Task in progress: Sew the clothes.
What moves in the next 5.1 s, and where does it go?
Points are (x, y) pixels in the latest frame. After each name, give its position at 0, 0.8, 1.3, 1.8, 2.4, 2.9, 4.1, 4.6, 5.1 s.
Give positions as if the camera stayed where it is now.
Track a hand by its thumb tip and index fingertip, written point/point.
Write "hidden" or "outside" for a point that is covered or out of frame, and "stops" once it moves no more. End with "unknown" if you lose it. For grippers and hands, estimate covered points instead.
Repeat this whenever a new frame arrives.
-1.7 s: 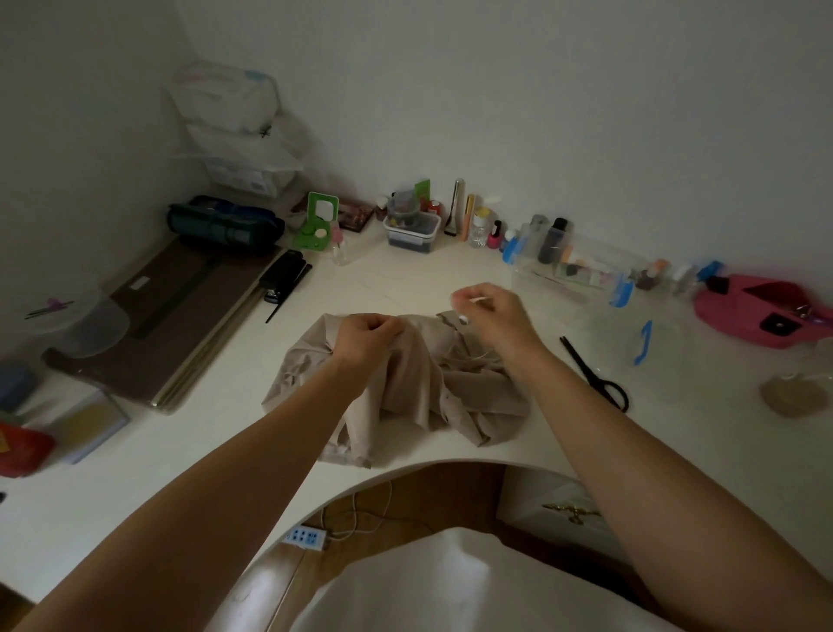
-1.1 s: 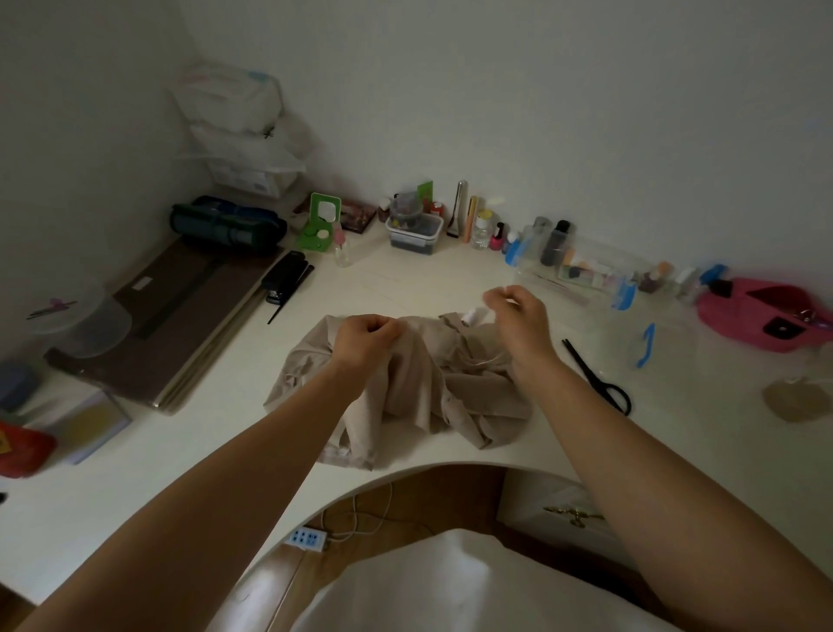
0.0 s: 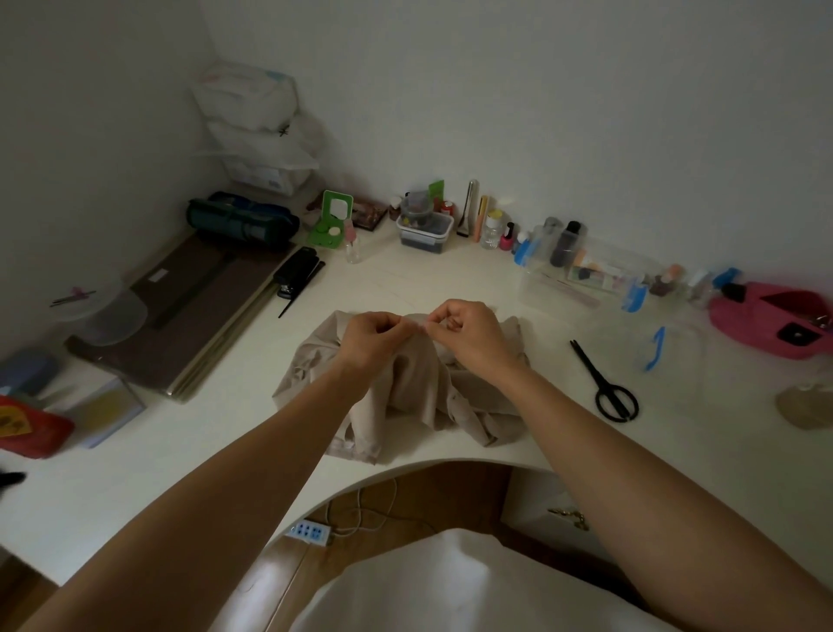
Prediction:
sewing needle with thread: (426, 323) hidden hidden hidden hidden (457, 313) (440, 328) stops
left hand: (413, 320)/(414, 329) (416, 326)/(416, 332) (425, 330)/(423, 333) (419, 326)/(420, 331) (435, 329)/(435, 329) (423, 320)/(427, 326) stops
right hand: (422, 321)/(426, 323) (428, 329)/(429, 338) (435, 331)/(433, 334) (439, 330)/(440, 330) (443, 329)/(442, 328) (460, 314)/(453, 308) (452, 330)/(432, 305) (446, 328)/(434, 330) (444, 328)/(431, 326)

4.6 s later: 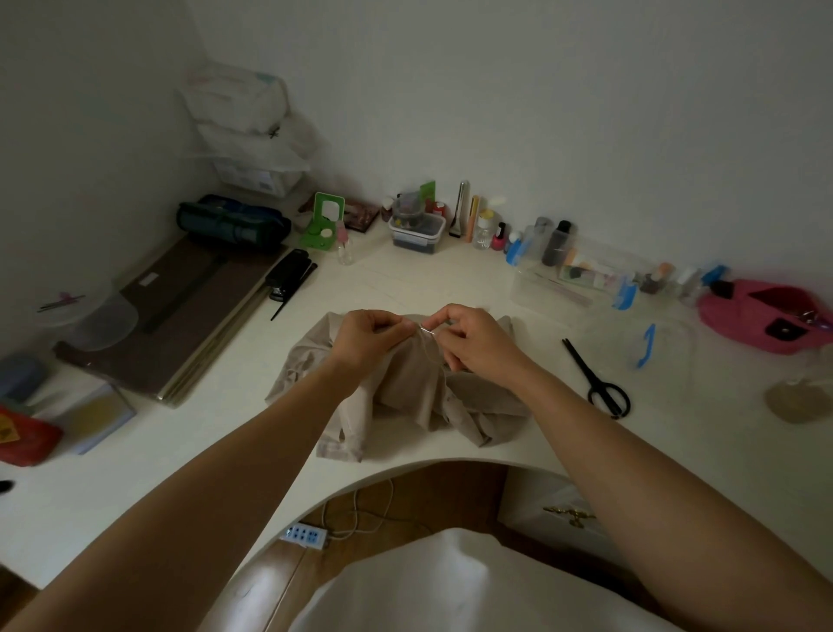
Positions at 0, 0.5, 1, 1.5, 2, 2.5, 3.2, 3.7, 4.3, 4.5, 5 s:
sewing needle with thread: (427, 331) (427, 330) (425, 335) (424, 332) (423, 332) (426, 329) (424, 328) (425, 329) (423, 318) (413, 310) (422, 308)
right hand: (438, 328)/(425, 330) (435, 328)/(423, 326) (434, 330)/(419, 332) (439, 331)/(419, 329) (437, 329)/(419, 330) (442, 329)/(421, 330) (436, 324)/(419, 326) (438, 327)/(420, 328) (431, 321)/(427, 320) (425, 315)/(422, 314) (427, 309)/(421, 308)

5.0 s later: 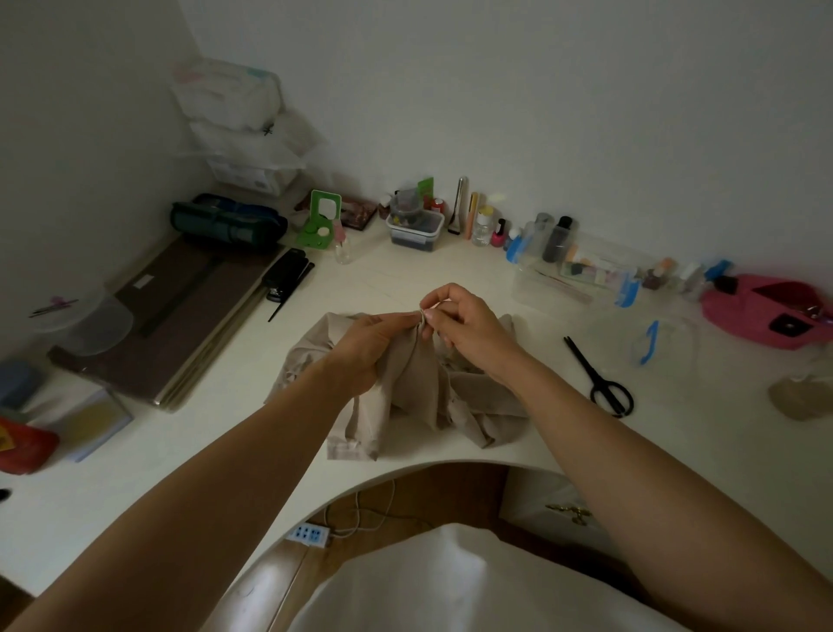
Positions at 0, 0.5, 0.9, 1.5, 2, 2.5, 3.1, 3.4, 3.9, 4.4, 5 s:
beige garment: (407, 382) (407, 384) (406, 384) (407, 386) (401, 386) (389, 391) stops
sewing needle with thread: (422, 310) (417, 309) (586, 272) (421, 321) (556, 291) (413, 335) (480, 304) (472, 307) (458, 312) (444, 317) hidden
left hand: (419, 315)/(426, 326) (424, 317)/(425, 328) (394, 320)/(394, 332) (407, 320)/(411, 328) (403, 325)/(406, 337) (403, 329)/(406, 340) (400, 324)/(405, 330) (396, 330)/(399, 342) (391, 330)/(391, 337) (398, 328)/(400, 332) (409, 349)/(397, 354)
right hand: (427, 311)/(421, 310) (415, 312)/(417, 311) (581, 261)/(574, 260) (413, 320)/(417, 326) (546, 282)/(556, 281) (410, 333)/(411, 335) (474, 302)/(463, 294) (414, 339)/(417, 350) (429, 337)/(431, 344) (441, 321)/(435, 307) (419, 334)/(416, 337)

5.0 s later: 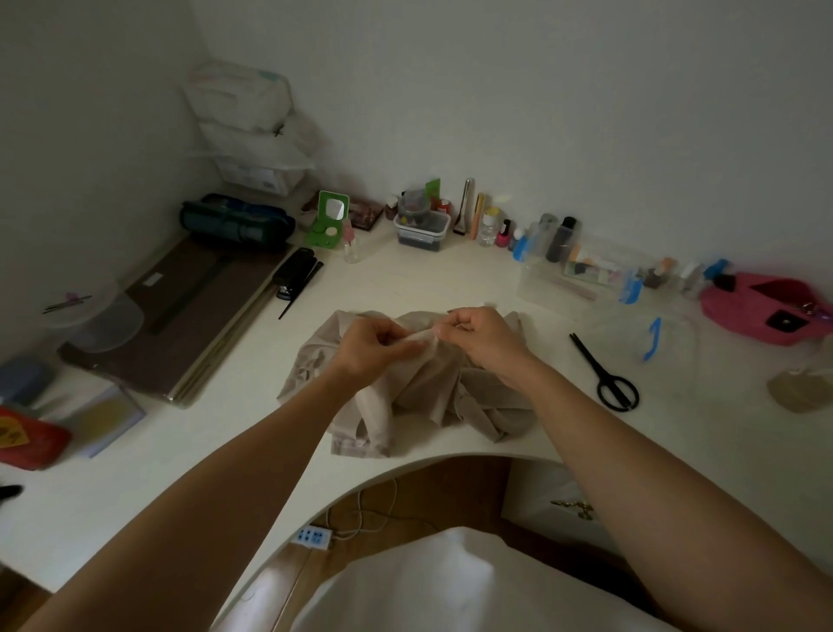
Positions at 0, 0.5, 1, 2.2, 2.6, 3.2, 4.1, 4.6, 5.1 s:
sewing needle with thread: hidden hidden hidden hidden hidden (454, 321) (439, 330) (439, 335) (443, 336)
left hand: (427, 341)/(413, 346) (415, 339)/(412, 346) (415, 336)/(417, 341) (431, 325)/(433, 332) (435, 324)/(434, 329) (427, 321)/(430, 328) (418, 322)/(425, 328) stops
right hand: (435, 326)/(432, 330) (445, 325)/(443, 332) (437, 330)/(436, 332) (445, 330)/(441, 331) (448, 329)/(445, 331) (463, 319)/(449, 318) (452, 330)/(436, 328) (448, 337)/(430, 332) (451, 334)/(436, 335)

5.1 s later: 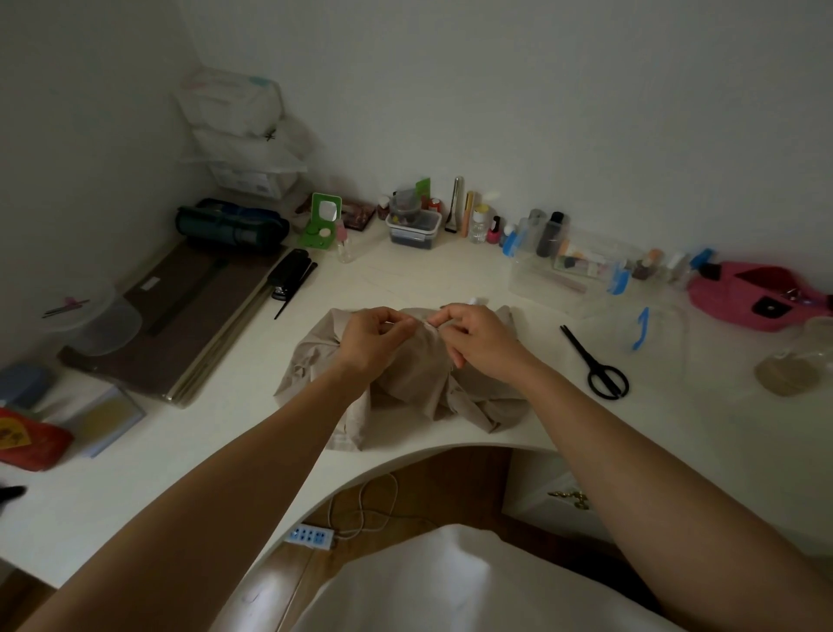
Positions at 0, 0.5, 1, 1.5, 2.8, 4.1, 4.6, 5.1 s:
sewing needle with thread: (432, 327) (432, 327) (430, 323) (432, 323) (434, 318) (436, 313) (424, 304) (427, 302)
left hand: (412, 318)/(414, 324) (414, 318)/(420, 326) (415, 314)/(418, 321) (418, 317)/(423, 327) (425, 312)/(423, 320) (431, 317)/(429, 328) (434, 311)/(438, 323) (428, 308)/(433, 317)
right hand: (440, 325)/(426, 327) (445, 323)/(426, 325) (444, 321)/(427, 321) (443, 322)/(428, 326) (442, 312)/(430, 317) (446, 319)/(436, 320) (438, 311)/(431, 304) (427, 305)/(425, 303)

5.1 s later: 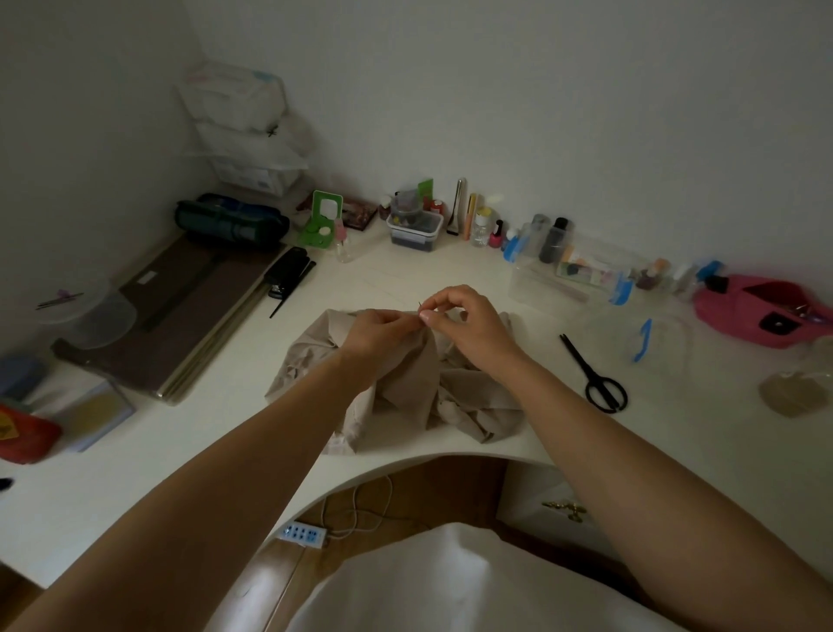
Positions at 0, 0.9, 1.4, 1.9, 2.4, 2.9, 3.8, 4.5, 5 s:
sewing needle with thread: (420, 309) (434, 310) (493, 291) (576, 317) (429, 309) (462, 295) hidden (430, 341) (428, 342)
left hand: (421, 315)/(425, 324) (406, 311)/(411, 321) (401, 316)/(398, 335) (387, 309)/(391, 317) (400, 312)/(406, 319) (404, 310)/(407, 319) (411, 332)/(408, 339) (407, 325)/(409, 331) (405, 328)/(407, 335)
right hand: (420, 311)/(419, 310) (422, 312)/(423, 309) (478, 282)/(477, 285) (569, 307)/(568, 307) (413, 313)/(413, 310) (449, 295)/(440, 293) (421, 330)/(424, 336) (432, 334)/(434, 341) (434, 342)/(425, 336)

